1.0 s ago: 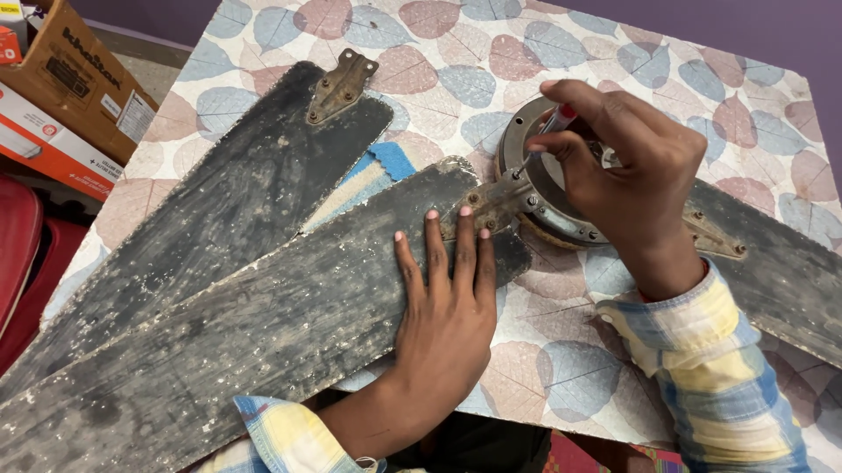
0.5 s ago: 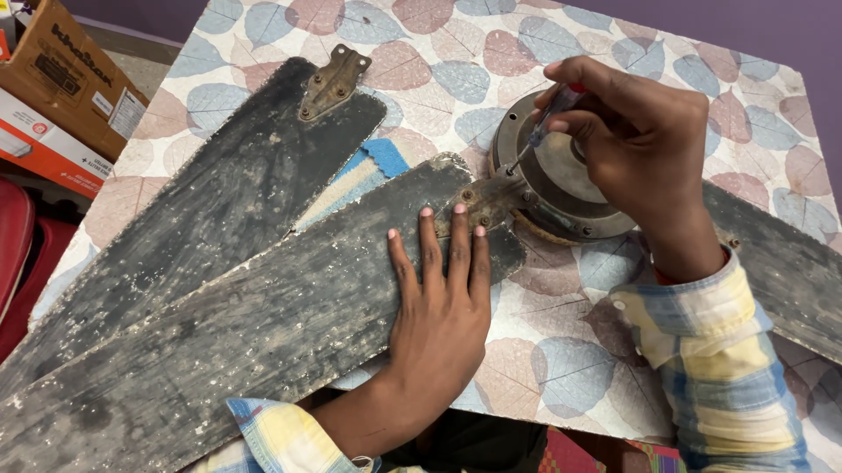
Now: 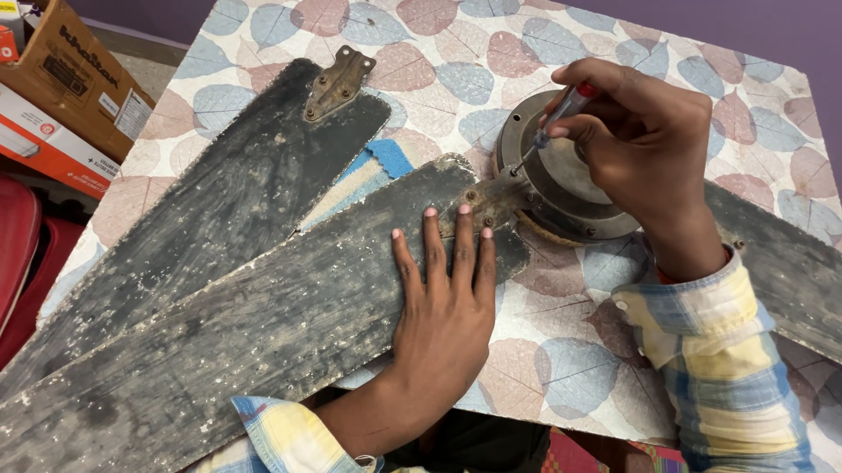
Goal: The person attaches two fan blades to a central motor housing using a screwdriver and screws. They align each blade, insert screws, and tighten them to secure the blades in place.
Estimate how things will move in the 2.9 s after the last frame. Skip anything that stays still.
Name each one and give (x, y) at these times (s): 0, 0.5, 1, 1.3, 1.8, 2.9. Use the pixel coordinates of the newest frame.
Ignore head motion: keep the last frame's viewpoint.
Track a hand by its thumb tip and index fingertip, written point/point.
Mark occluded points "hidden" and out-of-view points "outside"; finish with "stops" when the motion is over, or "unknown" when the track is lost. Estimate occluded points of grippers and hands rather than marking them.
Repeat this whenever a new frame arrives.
red-handled screwdriver: (551, 125) (557, 124) (672, 225) (639, 264) (614, 270) (609, 239)
left hand: (466, 296)/(480, 229) (491, 299)/(484, 231) (583, 266)/(588, 230) (606, 182)/(580, 249) (548, 170)/(536, 244) (552, 169)/(533, 242)
right hand: (572, 107)/(561, 79) (568, 110)/(570, 66) (748, 168)/(680, 173) (730, 180)/(641, 215) (685, 174)/(624, 231) (669, 189)/(599, 242)

